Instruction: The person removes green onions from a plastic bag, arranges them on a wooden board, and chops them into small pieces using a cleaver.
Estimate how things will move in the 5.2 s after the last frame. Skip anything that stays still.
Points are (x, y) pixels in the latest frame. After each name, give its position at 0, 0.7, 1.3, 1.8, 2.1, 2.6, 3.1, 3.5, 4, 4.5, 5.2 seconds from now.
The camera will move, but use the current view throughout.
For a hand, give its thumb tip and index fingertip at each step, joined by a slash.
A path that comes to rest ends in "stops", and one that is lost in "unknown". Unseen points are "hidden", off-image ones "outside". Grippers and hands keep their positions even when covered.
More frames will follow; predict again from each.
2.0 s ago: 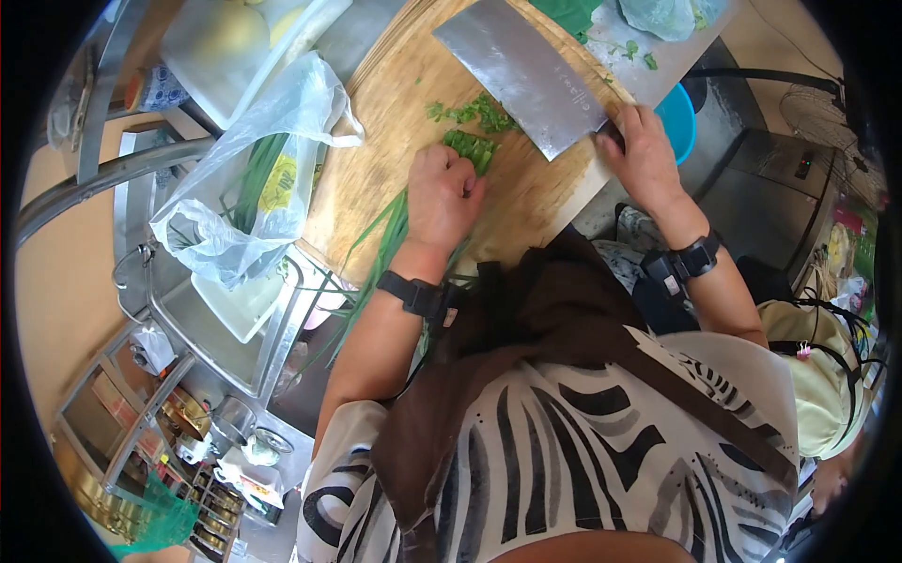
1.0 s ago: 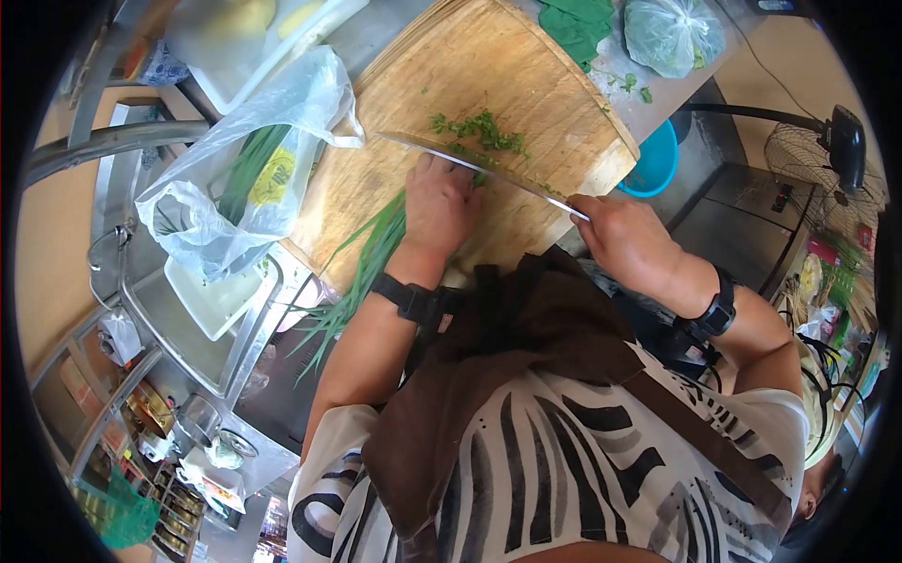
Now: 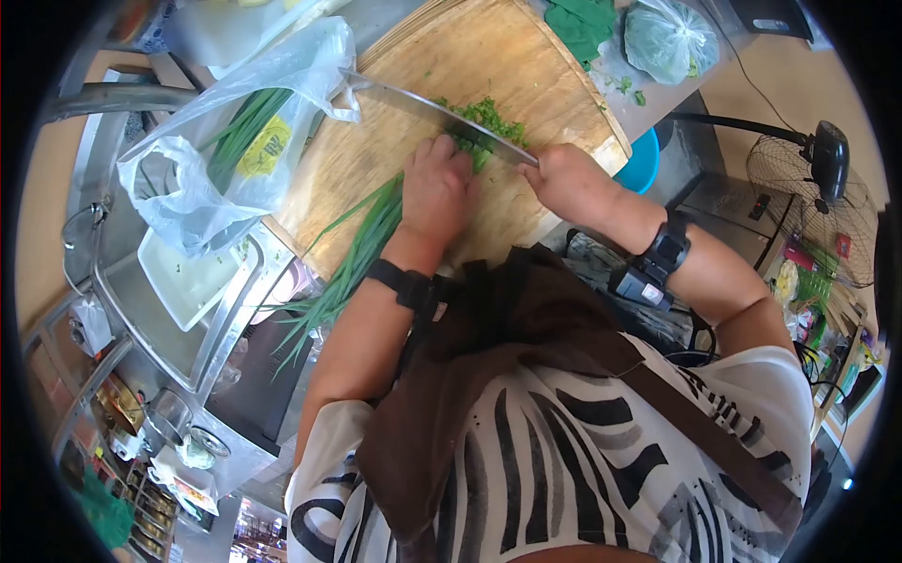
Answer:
steel cleaver with wooden handle: (451, 120) (441, 119) (425, 125) (454, 144) (438, 127) (417, 128) (445, 145) (466, 166) (425, 129) (413, 141) (405, 140)
bunch of green onions: (388, 211) (385, 218) (382, 223) (381, 226) (379, 230) (376, 237) (378, 236) (375, 240) (376, 246) (376, 244) (372, 249)
left hand: (475, 179)/(461, 179) (472, 183)/(463, 177) (470, 184)/(463, 179) (468, 182)/(461, 180) (467, 184)/(461, 183) (468, 190)/(462, 185) (467, 191)/(461, 186) (465, 197)/(460, 187) (467, 196)/(461, 187) (466, 198)/(460, 187) (462, 207)/(459, 191)
right hand: (521, 177)/(532, 179) (516, 176)/(525, 176) (503, 175)/(517, 176) (544, 201)/(553, 199) (523, 179)/(532, 178) (503, 179)/(516, 179) (534, 201)/(538, 200) (552, 214)/(563, 214) (509, 185)/(519, 185) (506, 195)/(519, 190) (490, 196)/(500, 195)

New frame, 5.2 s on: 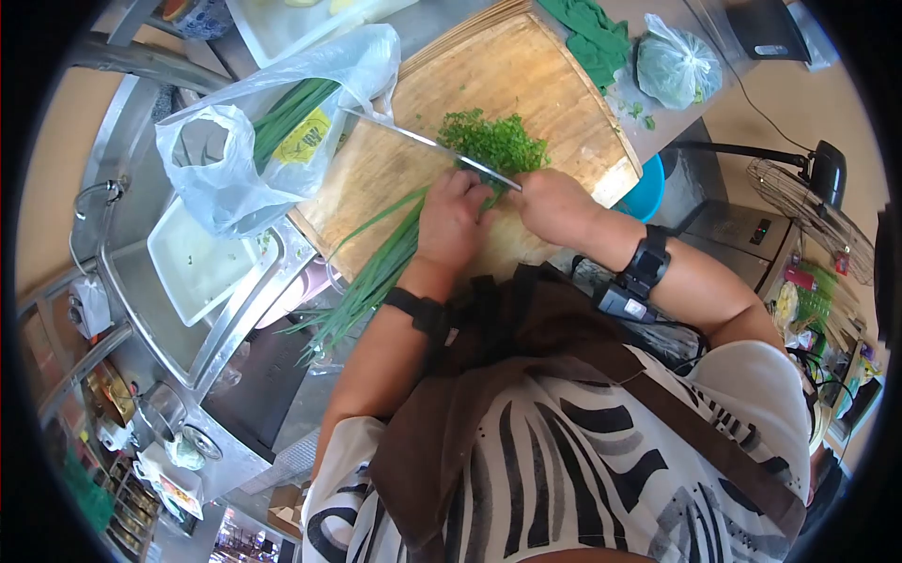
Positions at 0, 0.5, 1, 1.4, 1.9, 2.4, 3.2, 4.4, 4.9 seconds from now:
steel cleaver with wooden handle: (438, 146) (482, 176) (497, 189) (440, 159) (499, 193) (439, 175) (450, 166) (474, 194) (488, 203)
bunch of green onions: (399, 249) (398, 249) (398, 250) (397, 251) (392, 249) (393, 256) (393, 260) (389, 268) (389, 269)
left hand: (488, 214)/(487, 198) (487, 214)/(487, 196) (488, 216)/(481, 207) (487, 218)/(480, 207) (486, 217)/(477, 207) (486, 216)/(478, 204) (484, 222)/(478, 208) (485, 223)/(473, 220) (481, 230)/(474, 222)
right hand: (516, 204)/(524, 204) (555, 228)/(566, 230) (578, 240)/(583, 236) (523, 209)/(527, 209) (585, 247)/(589, 244) (525, 219)/(534, 218) (523, 213)/(535, 214) (557, 242)/(557, 240) (570, 252)/(580, 246)

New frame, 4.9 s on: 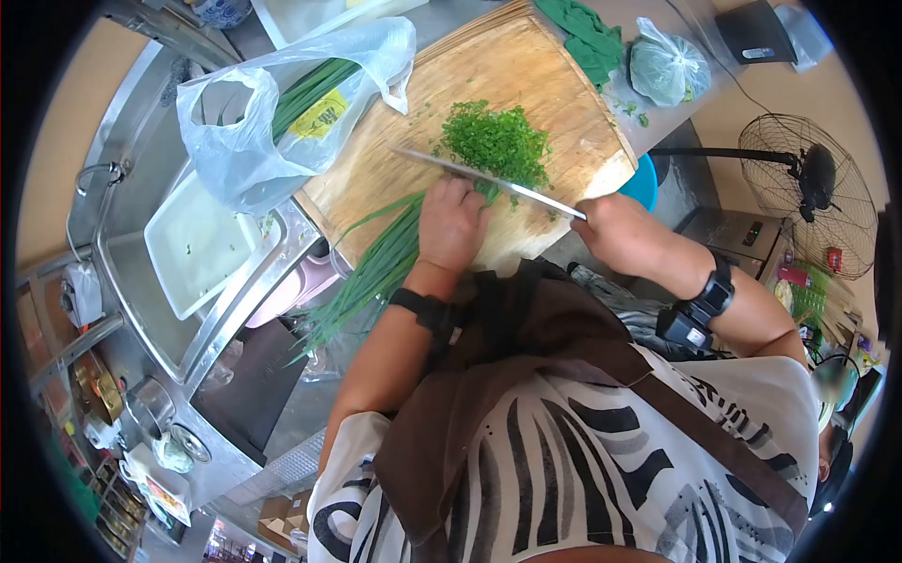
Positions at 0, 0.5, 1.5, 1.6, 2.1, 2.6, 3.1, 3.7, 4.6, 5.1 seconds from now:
steel cleaver with wooden handle: (496, 182) (460, 150) (493, 188) (458, 179) (507, 112) (509, 108) (519, 107) stops
bunch of green onions: (395, 251) (392, 255) (393, 254) (395, 252) (392, 229) (453, 206) (463, 204) (464, 205) (457, 203) (455, 201)
left hand: (486, 212)/(481, 204) (485, 216)/(481, 207) (484, 217)/(479, 208) (482, 218)/(479, 210) (494, 184)/(493, 176) (484, 152)/(468, 145) (476, 174)/(457, 166) (470, 174)/(462, 159) (459, 159)/(452, 152) (459, 149)/(448, 147)
right hand: (575, 228)/(584, 224) (533, 203)/(539, 203) (567, 234)/(577, 239) (537, 224)/(547, 230) (560, 162)/(572, 165) (569, 150)/(583, 132) (496, 193)/(512, 202) (503, 183)/(510, 185) (493, 193)/(507, 196) (490, 188)/(500, 194)

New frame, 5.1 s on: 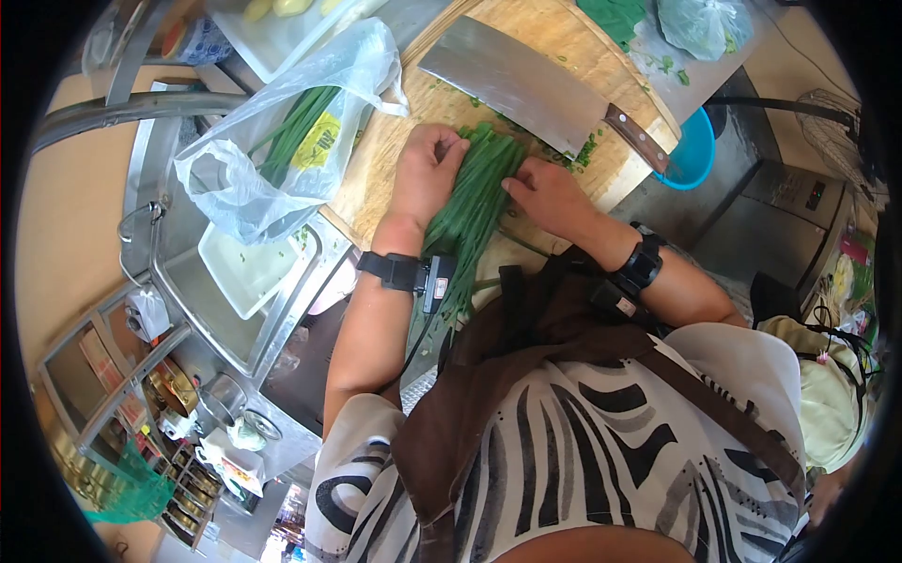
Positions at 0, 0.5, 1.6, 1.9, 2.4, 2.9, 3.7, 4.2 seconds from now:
bunch of green onions: (471, 201) (475, 210) (450, 217) (457, 210) (446, 219) (447, 217) (457, 210) (437, 221)
left hand: (466, 147)/(455, 146) (497, 177)/(475, 173) (515, 187)/(504, 178) (512, 185)/(490, 169) (507, 187)/(486, 180) (504, 180)/(489, 177) (500, 174)/(486, 171) (504, 178)/(500, 177)
right hand: (507, 183)/(522, 185) (503, 172)/(505, 181) (622, 131)/(620, 106) (545, 148)/(527, 125) (554, 163)/(534, 138) (535, 188)/(518, 136) (502, 214)/(480, 190) (620, 131)/(620, 103)

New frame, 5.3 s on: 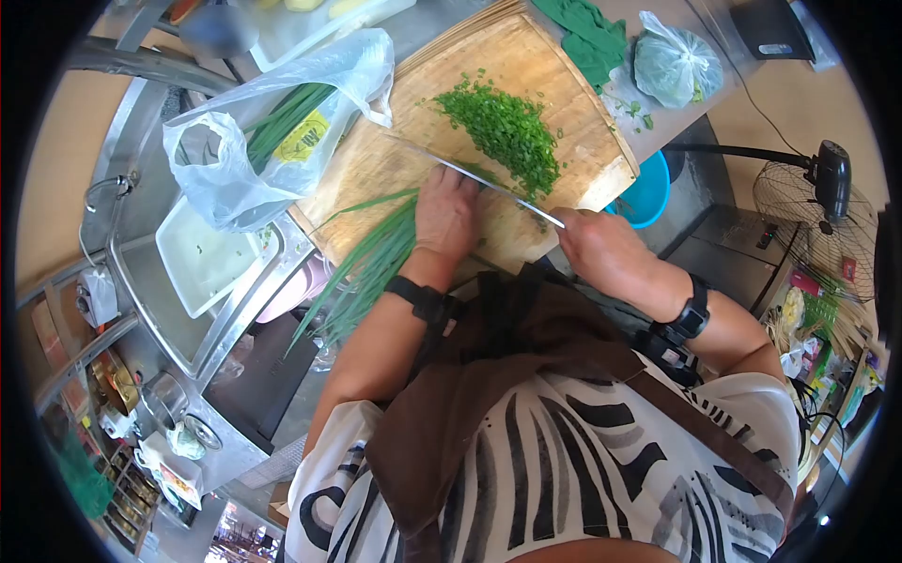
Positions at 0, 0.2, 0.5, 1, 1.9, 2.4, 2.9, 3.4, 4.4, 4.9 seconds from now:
steel cleaver with wooden handle: (482, 180) (451, 158) (485, 180) (466, 162) (451, 171) (481, 191) (474, 190) (457, 158) (432, 164) (460, 190)
bunch of green onions: (396, 239) (392, 243) (390, 243) (385, 245) (384, 247) (382, 245) (383, 250) stops
left hand: (479, 194)/(477, 183) (475, 200)/(472, 192) (474, 200)/(471, 196) (471, 202)/(470, 196) (468, 202)/(467, 201) (466, 208)/(466, 201) (466, 209)/(465, 204) (466, 209)/(464, 203) (467, 212)/(462, 207) (464, 215)/(460, 212)
right hand: (562, 234)/(563, 229) (526, 207)/(531, 203) (557, 224)/(561, 218) (541, 212)/(548, 211) (537, 219)/(543, 218) (566, 241)/(571, 238) (562, 235)/(566, 232) (536, 216)/(541, 213) (506, 212)/(518, 209) (546, 236)/(547, 235)

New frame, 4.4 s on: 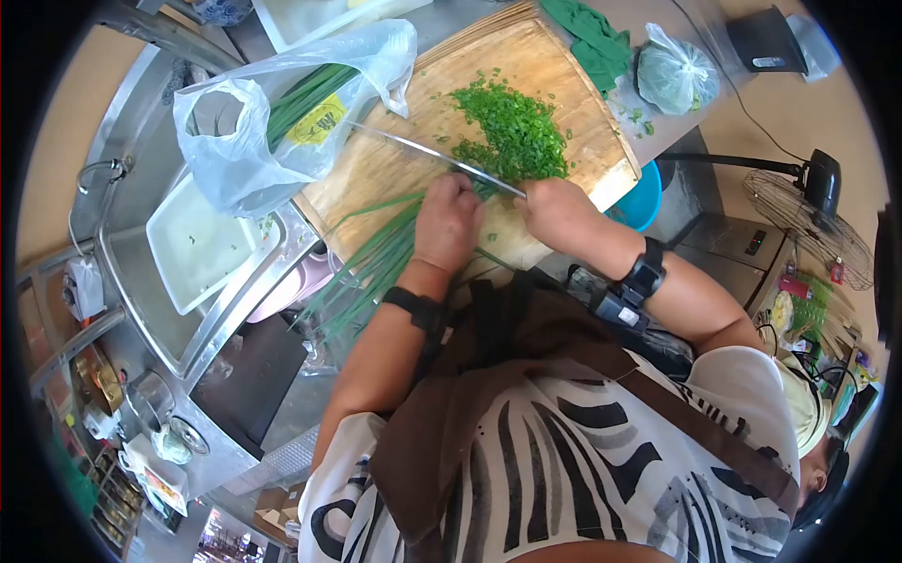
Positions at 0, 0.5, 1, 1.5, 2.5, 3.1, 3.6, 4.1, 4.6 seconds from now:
steel cleaver with wooden handle: (445, 158) (473, 184) (492, 191) (480, 185) (441, 162) (436, 164) (434, 180) (450, 195) (488, 211)
bunch of green onions: (396, 242) (394, 246) (393, 247) (392, 250) (392, 254) stops
left hand: (481, 205)/(476, 200) (478, 209)/(475, 205) (479, 208)/(476, 207) (477, 215)/(474, 208) (476, 221)/(471, 217) (474, 222)/(471, 219) (472, 220)/(470, 216) (472, 227)/(467, 222) (472, 230)/(467, 224)
right hand: (520, 206)/(531, 205) (559, 231)/(560, 230) (568, 240)/(579, 238) (555, 237)/(567, 234) (519, 213)/(526, 211) (510, 214)/(517, 213) (511, 220)/(518, 219) (536, 238)/(542, 238) (558, 253)/(568, 251)

